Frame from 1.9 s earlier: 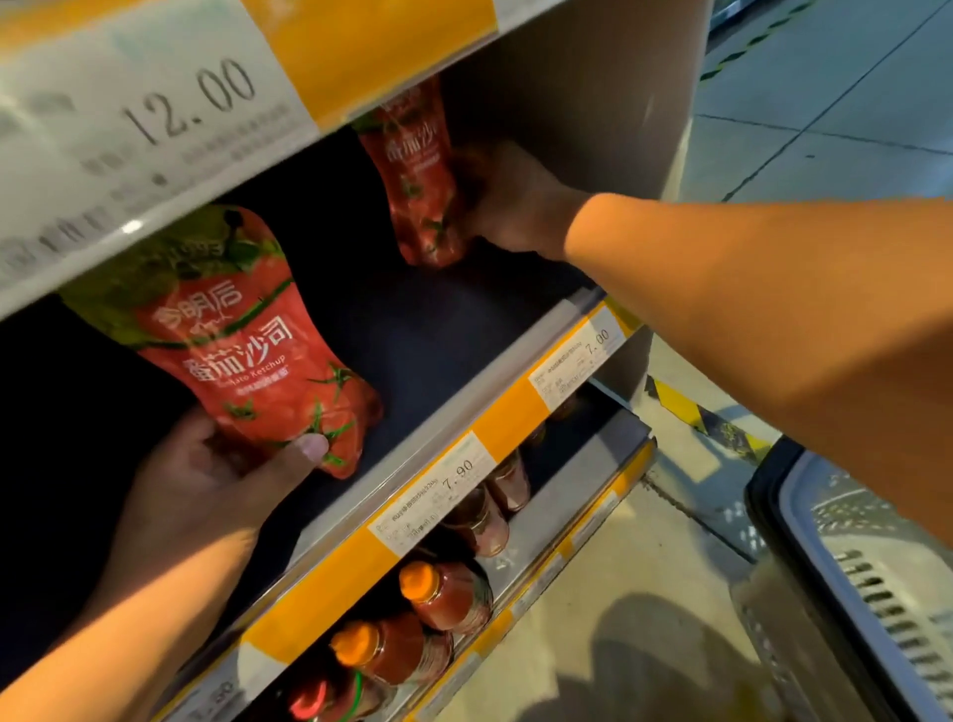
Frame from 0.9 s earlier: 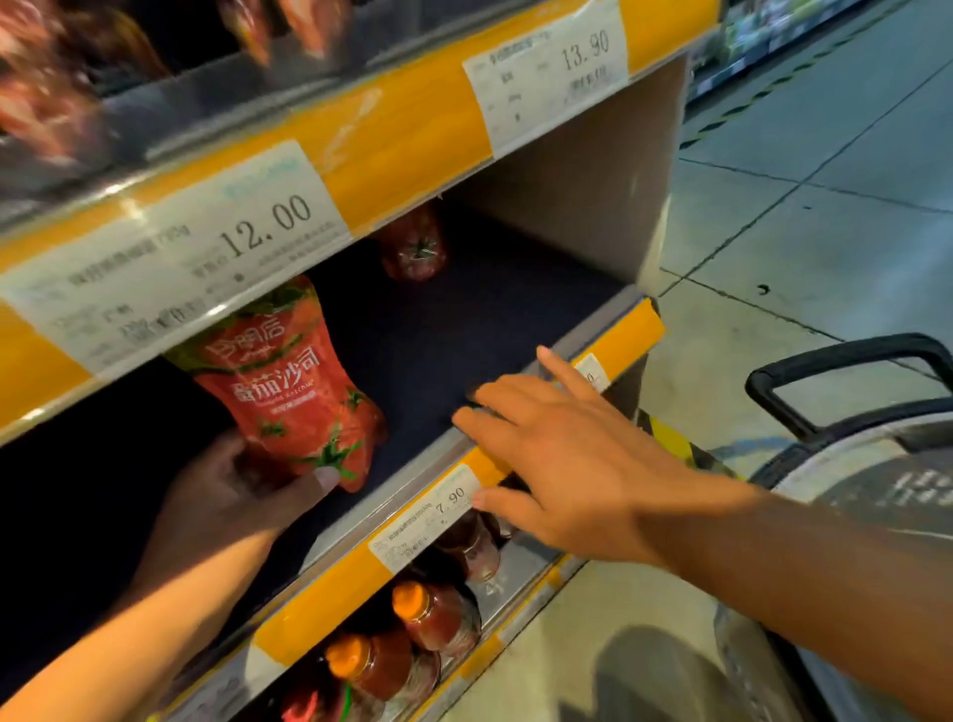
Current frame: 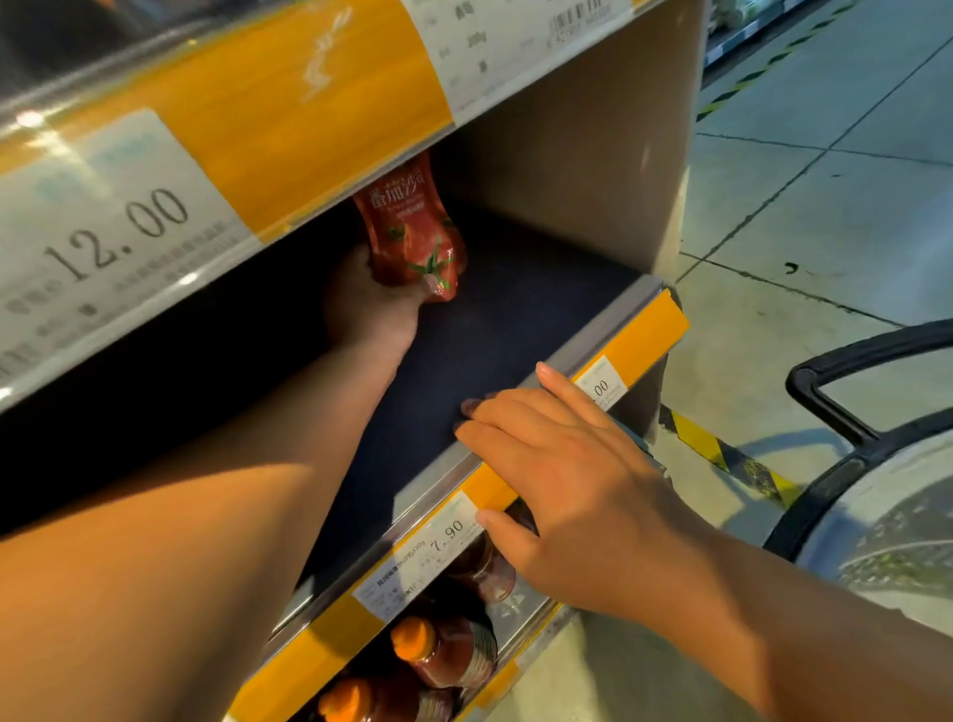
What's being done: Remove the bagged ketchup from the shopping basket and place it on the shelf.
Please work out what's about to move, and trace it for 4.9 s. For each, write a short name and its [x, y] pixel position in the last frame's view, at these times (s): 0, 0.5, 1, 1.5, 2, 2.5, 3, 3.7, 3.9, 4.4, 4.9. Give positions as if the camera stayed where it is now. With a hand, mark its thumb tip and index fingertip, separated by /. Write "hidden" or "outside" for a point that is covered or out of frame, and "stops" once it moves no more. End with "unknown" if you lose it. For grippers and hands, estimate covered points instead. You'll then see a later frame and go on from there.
red ketchup pouch with light green top: [407, 217] [396, 211] [405, 271] [405, 271] hidden hidden hidden hidden hidden hidden hidden
left hand: [436, 275]/[391, 245] [428, 260]/[375, 233] [303, 397]/[279, 359] unknown
right hand: [486, 513]/[465, 430] [483, 514]/[462, 430] [465, 521]/[439, 419] unknown

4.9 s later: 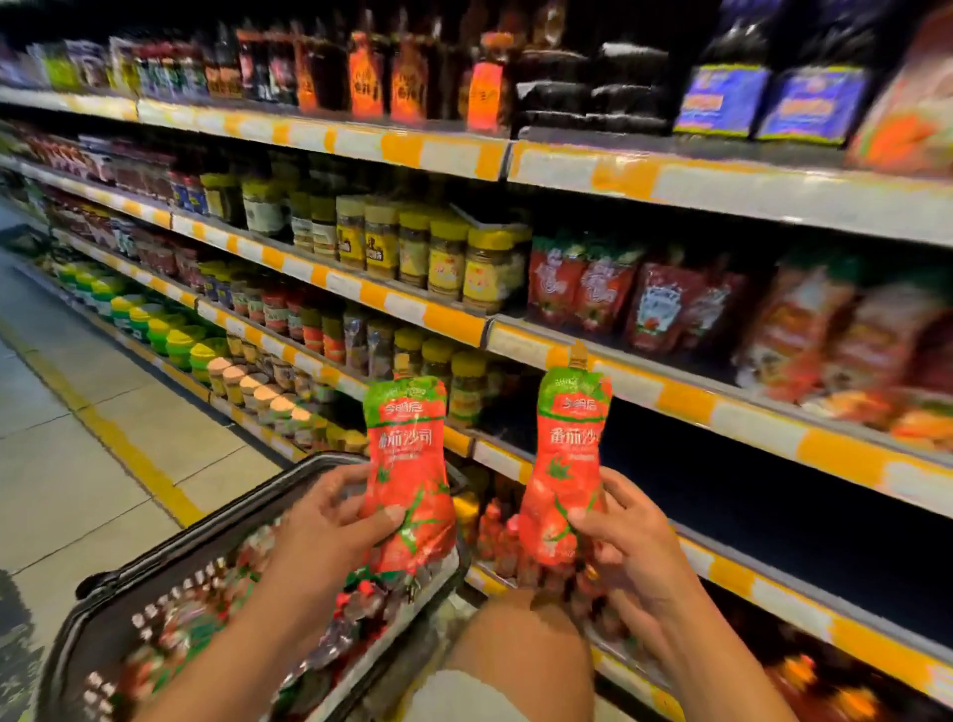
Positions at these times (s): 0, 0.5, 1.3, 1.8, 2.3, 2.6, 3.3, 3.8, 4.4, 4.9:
red ketchup pouch with light green top: [566, 464] outside outside outside outside outside hidden hidden hidden hidden
red ketchup pouch with light green top: [410, 473] [741, 589] outside outside outside outside outside outside outside hidden
left hand: [401, 521]/[388, 481] [742, 622]/[712, 588] outside outside outside outside outside outside [617, 529]/[634, 502] [323, 545]/[330, 515]
right hand: [560, 521]/[565, 479] outside/[941, 682] outside outside outside outside outside outside [729, 559]/[728, 511] [467, 518]/[464, 485]

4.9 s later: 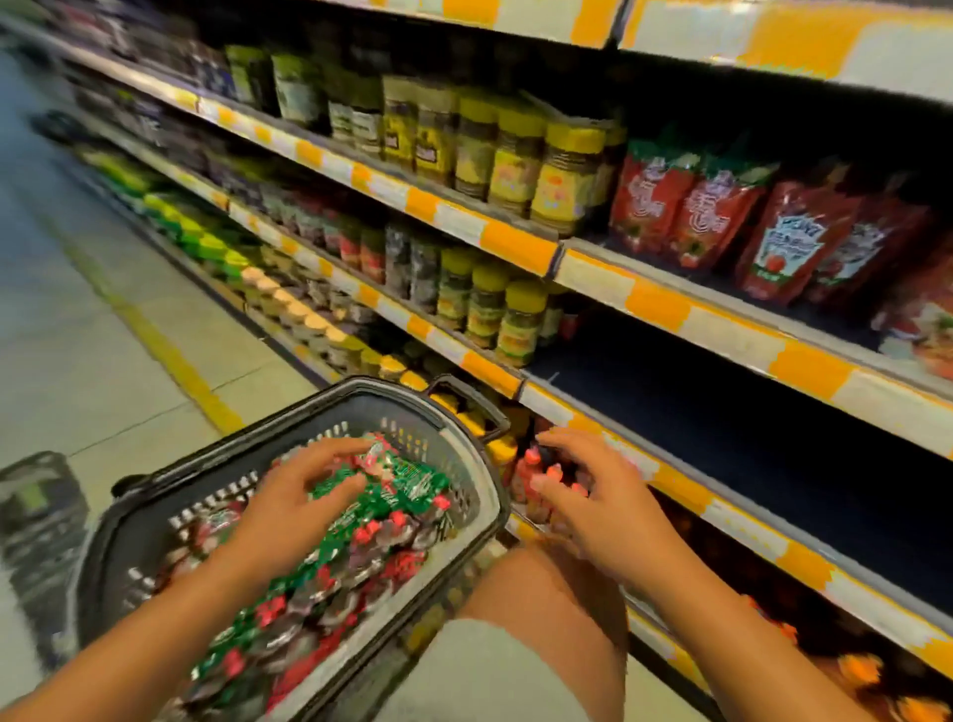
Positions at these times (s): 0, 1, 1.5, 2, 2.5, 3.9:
red ketchup pouch with light green top: hidden [400, 559] [397, 560] [403, 540] [419, 503] outside
dark green ketchup pouch with red cap: hidden [236, 549] [236, 549] [236, 549] [235, 546] [765, 479]
left hand: [367, 481]/[377, 449] [251, 582]/[252, 544] [236, 608]/[250, 531] [273, 616]/[258, 536] [241, 594]/[252, 559] [719, 426]/[732, 432]
right hand: [533, 476]/[531, 436] [443, 544]/[438, 536] [426, 525]/[424, 523] [432, 501]/[428, 501] [442, 478]/[443, 479] outside

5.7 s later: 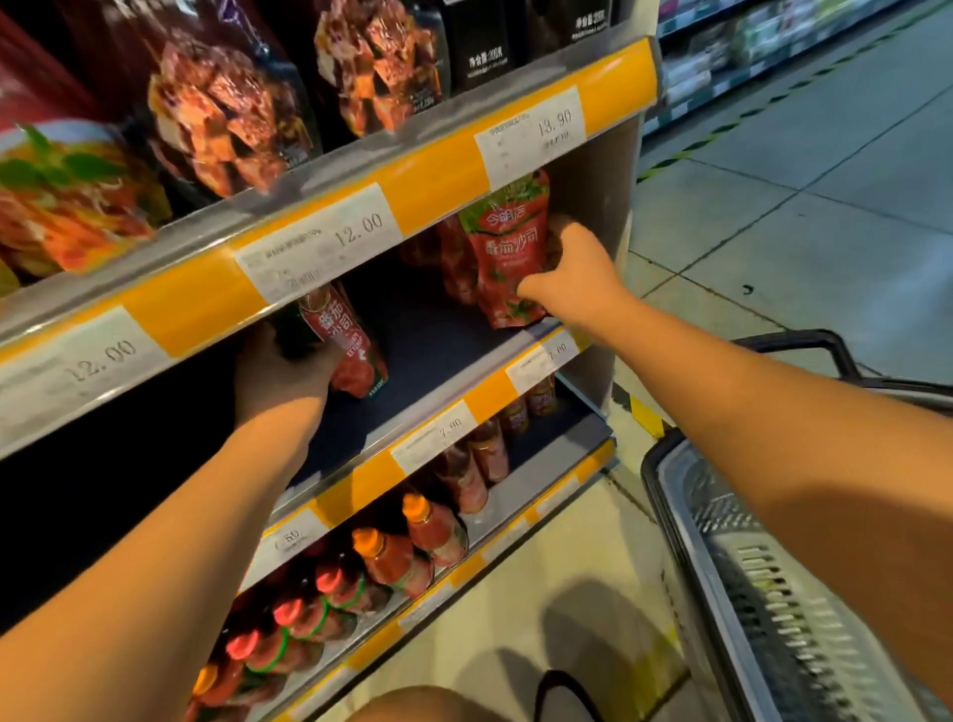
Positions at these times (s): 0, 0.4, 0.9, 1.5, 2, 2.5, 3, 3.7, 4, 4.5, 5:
red ketchup pouch with light green top: [509, 250] [503, 242] [496, 225] [501, 220] [489, 253] [489, 253] [489, 253] [489, 253] [489, 253] hidden hidden
dark green ketchup pouch with red cap: [337, 336] [323, 333] [322, 333] [321, 332] [335, 332] [357, 284] [344, 273] [343, 301] [343, 301] hidden hidden
left hand: [340, 331]/[287, 322] [343, 354]/[314, 341] [344, 357]/[313, 340] [344, 356]/[313, 339] [372, 366]/[327, 344] [377, 305]/[341, 285] [357, 282]/[317, 256] [306, 389]/[299, 369] [49, 663]/[59, 595] unknown
right hand: [512, 286]/[527, 242] [525, 293]/[525, 243] [445, 273]/[535, 217] [450, 262]/[543, 217] [409, 437]/[415, 392] [413, 437]/[420, 395] [416, 445]/[423, 399] [397, 451]/[409, 397] [220, 563]/[228, 477] outside unknown

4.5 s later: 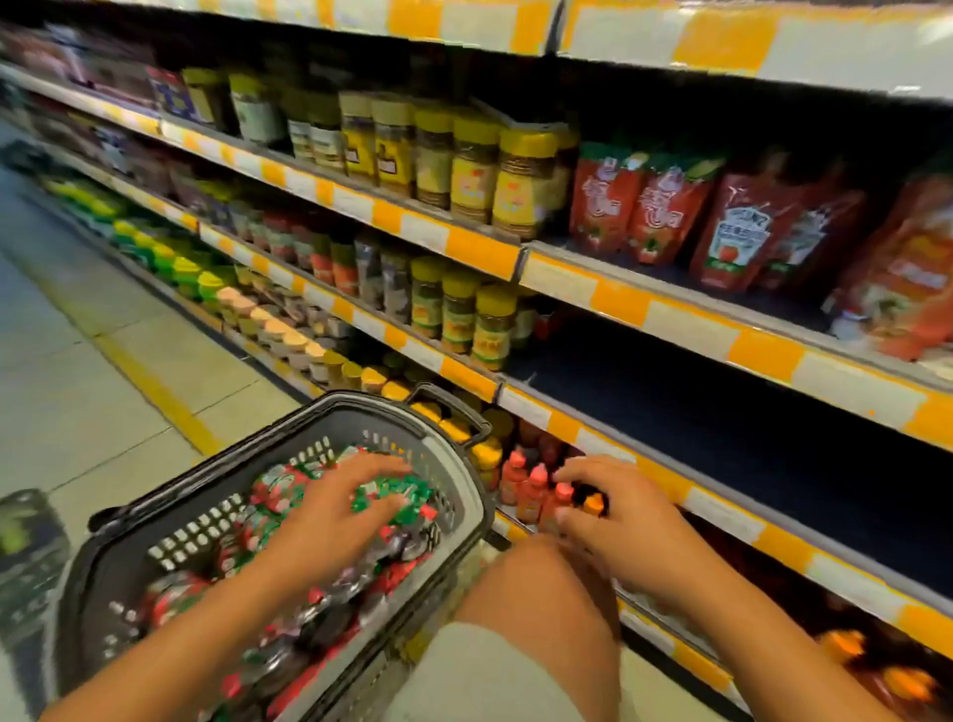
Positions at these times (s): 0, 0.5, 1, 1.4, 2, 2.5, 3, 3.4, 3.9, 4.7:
dark green ketchup pouch with red cap: hidden [296, 506] [296, 506] [296, 503] [304, 487] [290, 490] [286, 480] [349, 469] [472, 465] outside
dark green ketchup pouch with red cap: hidden [290, 546] [290, 546] [290, 546] [293, 535] [296, 544] [274, 537] [249, 535] [349, 476] [736, 552]
left hand: [401, 499]/[412, 474] [198, 583]/[201, 562] [282, 612]/[290, 538] [299, 597]/[291, 525] [277, 537]/[278, 506] [268, 555]/[274, 517] [242, 543]/[250, 514] [211, 510]/[216, 501] [313, 449]/[316, 462] [817, 547]/[783, 549]
right hand: [555, 512]/[547, 480] [344, 523]/[345, 494] [348, 569]/[360, 519] [328, 559]/[345, 514] [353, 505]/[348, 467] [326, 503]/[310, 468] [309, 469]/[309, 461] [379, 438]/[394, 467] [512, 416]/[512, 451] outside

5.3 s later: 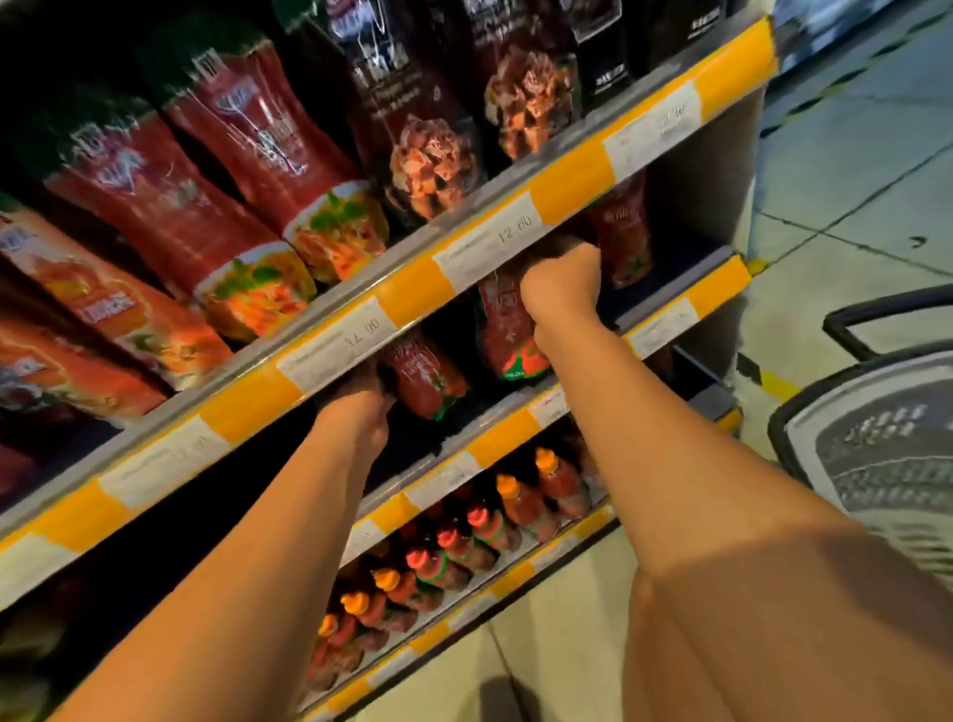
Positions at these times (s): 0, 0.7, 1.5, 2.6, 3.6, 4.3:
dark green ketchup pouch with red cap: [514, 320] [526, 282] [506, 256] [500, 288] hidden hidden
dark green ketchup pouch with red cap: [423, 372] [418, 338] [428, 267] hidden hidden hidden
left hand: [378, 363]/[382, 353] [440, 367]/[413, 353] [445, 303]/[427, 290] [419, 348]/[407, 333] outside outside
right hand: [540, 275]/[536, 258] [529, 328]/[541, 285] [508, 300]/[512, 261] [495, 335]/[501, 320] outside outside

